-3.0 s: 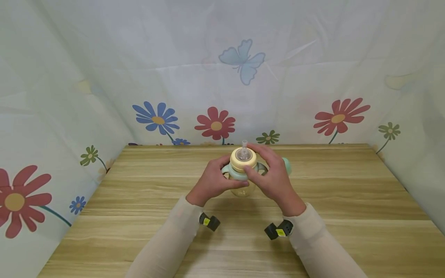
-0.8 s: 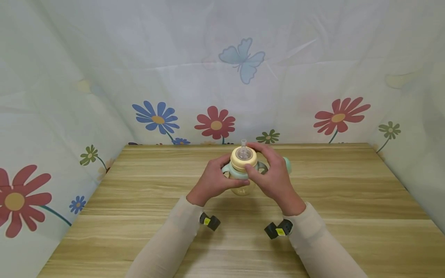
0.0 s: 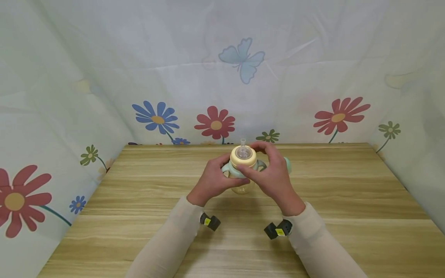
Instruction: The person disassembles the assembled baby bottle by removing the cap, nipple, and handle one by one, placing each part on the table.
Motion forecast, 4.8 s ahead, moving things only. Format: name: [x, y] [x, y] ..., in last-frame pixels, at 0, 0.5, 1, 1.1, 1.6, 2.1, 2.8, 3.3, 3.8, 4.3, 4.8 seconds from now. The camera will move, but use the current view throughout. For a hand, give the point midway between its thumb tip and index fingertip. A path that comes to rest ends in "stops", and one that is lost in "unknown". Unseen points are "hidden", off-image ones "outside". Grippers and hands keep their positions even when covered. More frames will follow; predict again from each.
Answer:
yellow collar with clear nipple: [243, 155] [244, 156] [244, 155] [245, 155] [248, 152] [253, 150] [256, 149] [258, 147] [259, 146] stops
baby bottle with mint handles: [241, 176] [241, 176] [241, 177] [242, 177] [240, 174] [239, 170] [235, 167] [234, 165] [234, 165] [234, 165] hidden
left hand: [242, 167] [243, 167] [242, 167] [242, 168] [241, 166] [239, 165] [235, 161] stops
right hand: [238, 155] [239, 155] [240, 154] [241, 154] [244, 151] [248, 148] [252, 147] [254, 146] stops

